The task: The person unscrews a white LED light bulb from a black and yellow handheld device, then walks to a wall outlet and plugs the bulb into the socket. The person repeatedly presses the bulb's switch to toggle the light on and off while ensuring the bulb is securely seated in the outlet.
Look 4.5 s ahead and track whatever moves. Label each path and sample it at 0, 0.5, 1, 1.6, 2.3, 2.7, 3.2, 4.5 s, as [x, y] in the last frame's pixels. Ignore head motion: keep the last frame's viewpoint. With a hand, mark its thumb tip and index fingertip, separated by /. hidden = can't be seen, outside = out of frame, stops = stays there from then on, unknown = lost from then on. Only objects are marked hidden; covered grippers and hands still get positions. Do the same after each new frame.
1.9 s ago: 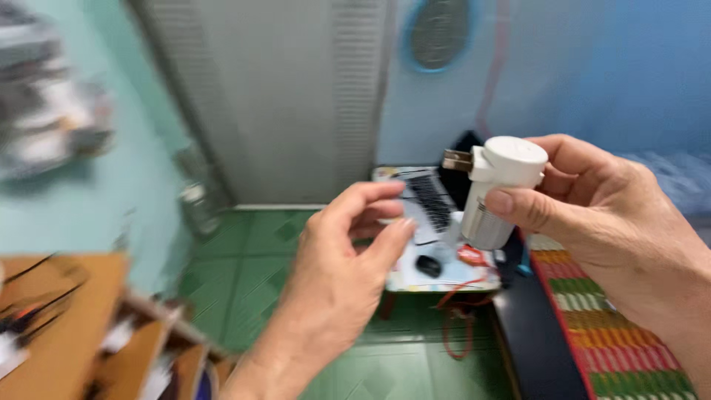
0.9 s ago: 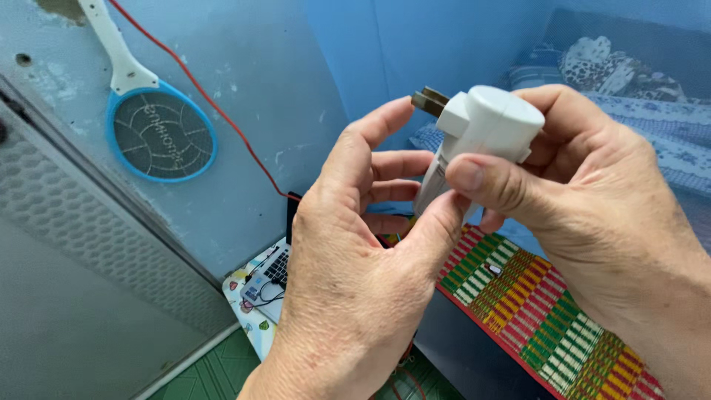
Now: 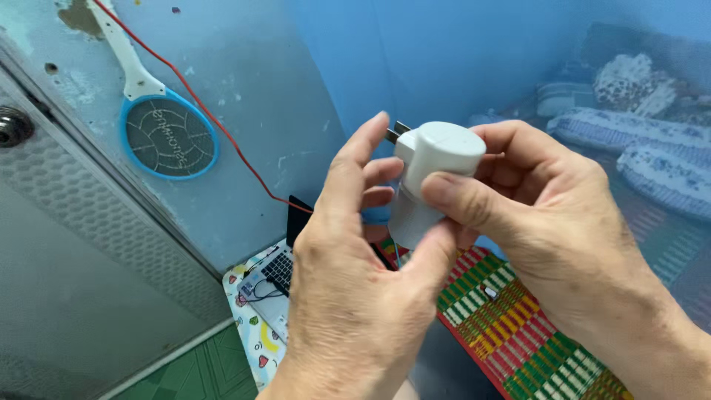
white plug-in LED bulb: [431, 181] [394, 15] outside outside outside outside outside outside
left hand: [458, 221]/[388, 117] [432, 28]/outside outside outside outside outside outside outside
right hand: [443, 190]/[443, 152] [417, 26]/[400, 16] outside outside outside outside outside outside

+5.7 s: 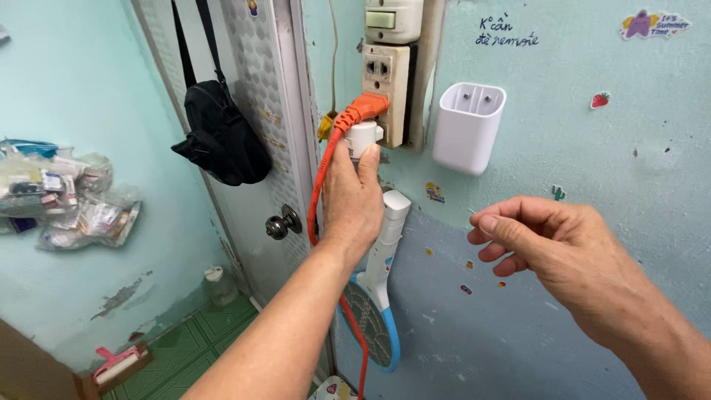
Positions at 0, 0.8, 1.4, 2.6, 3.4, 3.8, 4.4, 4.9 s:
white plug-in LED bulb: [363, 148] [348, 161] stops
left hand: [373, 145]/[359, 143] [380, 166]/[325, 152] [393, 199]/[347, 150] [363, 148]/[354, 131] [352, 160]/[346, 142] [358, 131]/[353, 116] [339, 132]/[347, 132] [345, 139]/[343, 142]
right hand: [488, 218]/[483, 229] [438, 219]/[431, 229] [411, 207]/[405, 216] [395, 196]/[388, 186] [400, 206]/[396, 200] [405, 212]/[399, 204] [415, 221]/[410, 215] [413, 223]/[406, 218]

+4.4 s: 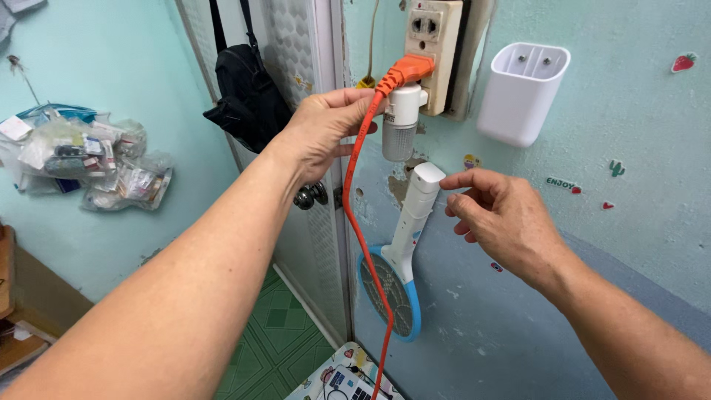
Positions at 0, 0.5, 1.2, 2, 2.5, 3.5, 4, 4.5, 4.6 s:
left hand: [375, 99]/[381, 100] [380, 107]/[376, 111] [315, 224]/[318, 232] [297, 264]/[305, 267] [302, 263]/[309, 267] [386, 116]/[390, 110] [387, 116]/[385, 113] [382, 118]/[380, 128] [380, 123]/[379, 138]
right hand: [449, 195]/[444, 190] [447, 197]/[439, 192] [455, 197]/[443, 187] [437, 90]/[476, 88] [438, 87]/[471, 94] [443, 203]/[452, 204] [443, 204]/[453, 204] [437, 197]/[442, 201] [436, 192]/[440, 193]

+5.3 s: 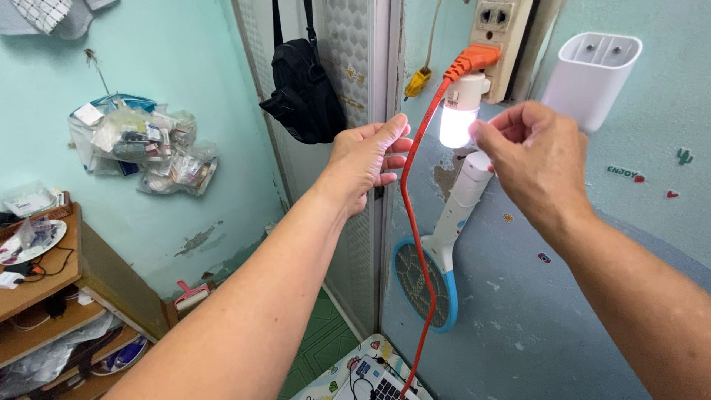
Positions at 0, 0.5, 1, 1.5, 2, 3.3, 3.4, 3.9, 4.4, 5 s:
left hand: [402, 117]/[408, 137] [379, 149]/[386, 164] [372, 159]/[378, 172] [424, 101]/[430, 95] [437, 110]/[436, 101] [357, 197]/[362, 205] [355, 197]/[359, 205] [361, 189]/[366, 198] [389, 132]/[393, 136] [430, 110]/[432, 109]
right hand: [477, 127]/[491, 135] [468, 94]/[501, 106] [471, 143]/[488, 153] [465, 253]/[481, 263] [470, 254]/[486, 269] [488, 89]/[524, 88] [490, 82]/[525, 85] [482, 89]/[508, 94] [469, 208]/[483, 225] [464, 243]/[479, 258]

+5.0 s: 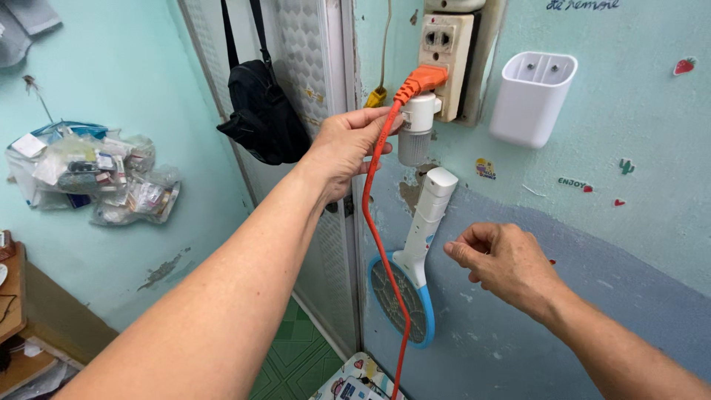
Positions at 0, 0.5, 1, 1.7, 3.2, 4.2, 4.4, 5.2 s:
left hand: [398, 119]/[401, 117] [397, 113]/[398, 116] [374, 136]/[374, 145] [363, 171]/[366, 182] [401, 109]/[404, 106] [399, 104]/[403, 104] [399, 105]/[402, 106] [351, 182]/[357, 189]
right hand: [444, 246]/[459, 260] [439, 240]/[452, 255] [441, 174]/[445, 179] [436, 98]/[471, 97] [447, 175]/[459, 185] [430, 175]/[439, 184] [432, 167]/[441, 176] [430, 106]/[465, 101]

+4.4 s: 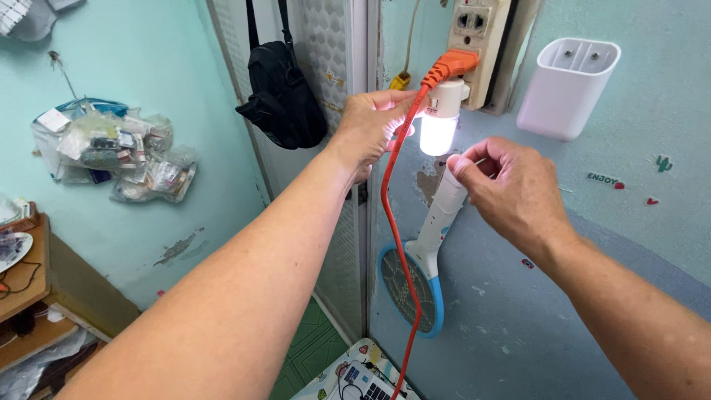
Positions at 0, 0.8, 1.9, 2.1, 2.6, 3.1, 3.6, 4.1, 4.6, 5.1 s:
white plug-in LED bulb: [441, 116] [441, 116] [446, 116] [449, 120] [446, 121] [446, 120] [446, 122] [445, 129] stops
left hand: [422, 100]/[424, 101] [369, 175]/[373, 183] [462, 98]/[429, 104] [461, 104]/[431, 104] [451, 107]/[423, 106] [450, 108]/[420, 111] [449, 109]/[422, 110] [442, 119]/[421, 116] [440, 120]/[411, 115] [440, 118]/[412, 116]
right hand: [453, 163]/[461, 173] [454, 102]/[490, 98] [457, 178]/[467, 177] [460, 187]/[468, 183] [465, 198]/[472, 195] [466, 198]/[475, 198] [466, 209]/[472, 204] [471, 220]/[476, 217] [473, 222]/[479, 220] [469, 225]/[476, 223]

